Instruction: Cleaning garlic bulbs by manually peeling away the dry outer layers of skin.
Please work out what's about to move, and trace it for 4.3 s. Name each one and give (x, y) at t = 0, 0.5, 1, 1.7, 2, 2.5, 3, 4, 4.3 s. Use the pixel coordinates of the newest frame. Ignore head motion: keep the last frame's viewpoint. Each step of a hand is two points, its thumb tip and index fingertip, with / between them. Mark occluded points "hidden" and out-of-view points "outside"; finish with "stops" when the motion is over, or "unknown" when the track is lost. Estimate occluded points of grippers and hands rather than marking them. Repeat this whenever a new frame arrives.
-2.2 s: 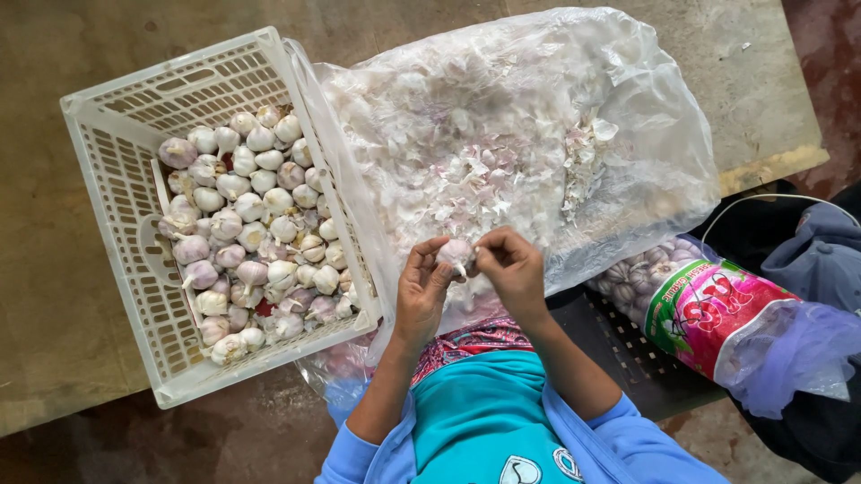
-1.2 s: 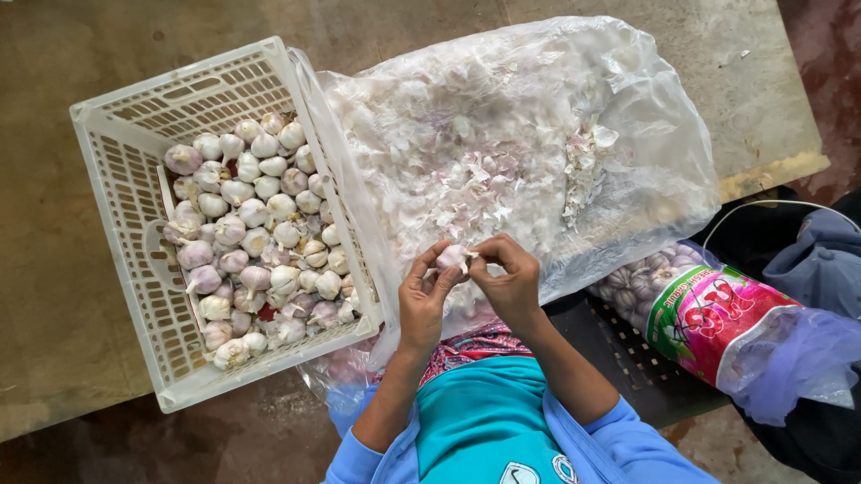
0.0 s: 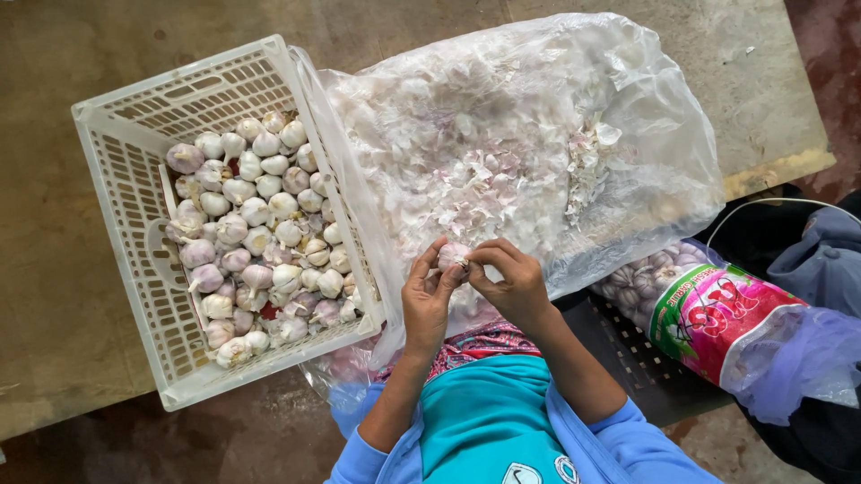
right hand: (472, 257)/(468, 261) (506, 223)/(505, 219) (477, 261)/(469, 263) (478, 263)/(476, 259) (481, 262)/(479, 261) (475, 258)/(478, 245) (473, 253)/(472, 250) (481, 239)/(474, 216) (476, 241)/(477, 243)

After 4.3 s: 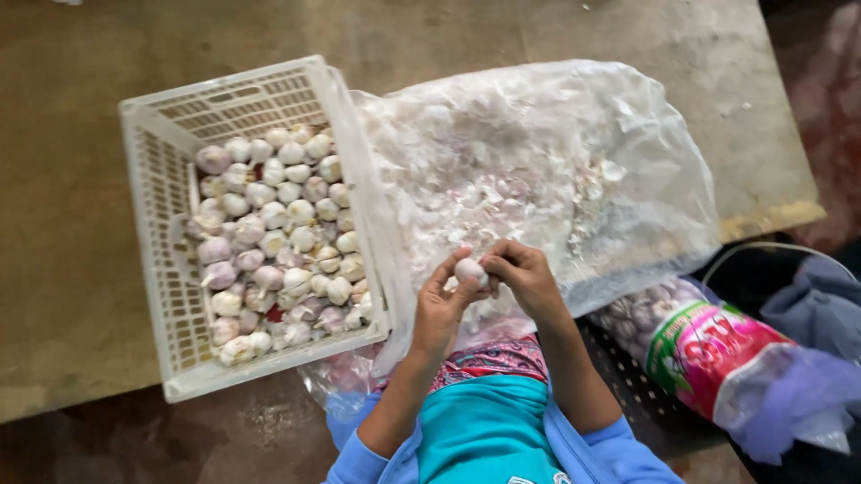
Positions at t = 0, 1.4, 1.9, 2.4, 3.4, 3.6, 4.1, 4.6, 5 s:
left hand: (473, 278)/(466, 250) (461, 270)/(451, 251) (449, 270)/(459, 252) (456, 271)/(466, 252) (453, 277)/(457, 248) (456, 281)/(462, 251) (466, 279)/(450, 256) (459, 277)/(462, 260) (459, 278)/(453, 259)
right hand: (485, 258)/(485, 261) (476, 265)/(479, 258) (505, 235)/(504, 233) (491, 249)/(494, 244) (484, 268)/(484, 264) (488, 256)/(485, 261) (490, 254)/(490, 231) (484, 260)/(482, 265) (485, 254)/(490, 236)

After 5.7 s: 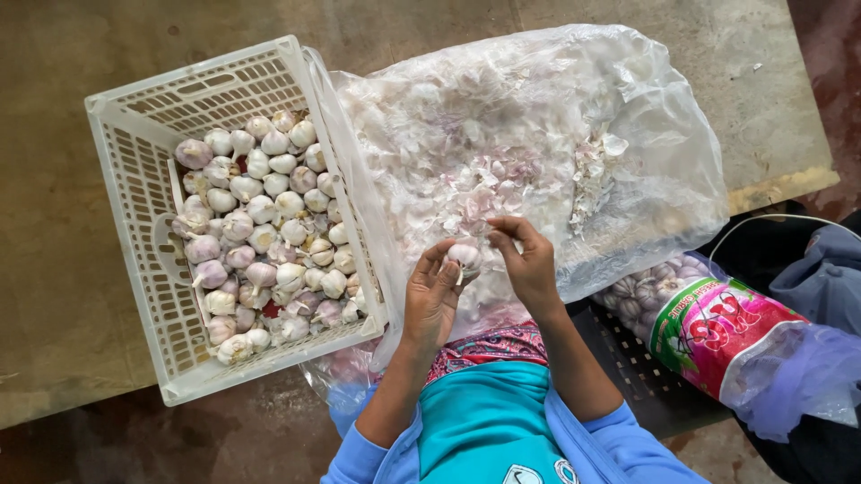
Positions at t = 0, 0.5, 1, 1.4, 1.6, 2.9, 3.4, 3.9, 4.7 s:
left hand: (457, 264)/(451, 241) (478, 278)/(463, 239) (450, 259)/(450, 240) (463, 265)/(457, 244) (459, 265)/(458, 244) (461, 266)/(452, 243) (461, 266)/(453, 245) (449, 266)/(448, 248) (453, 268)/(458, 245)
right hand: (489, 233)/(488, 227) (479, 264)/(475, 255) (482, 245)/(484, 228) (469, 261)/(476, 250) (473, 253)/(479, 256) (475, 263)/(476, 260) (478, 266)/(478, 265) (494, 244)/(494, 245) (486, 245)/(487, 247)

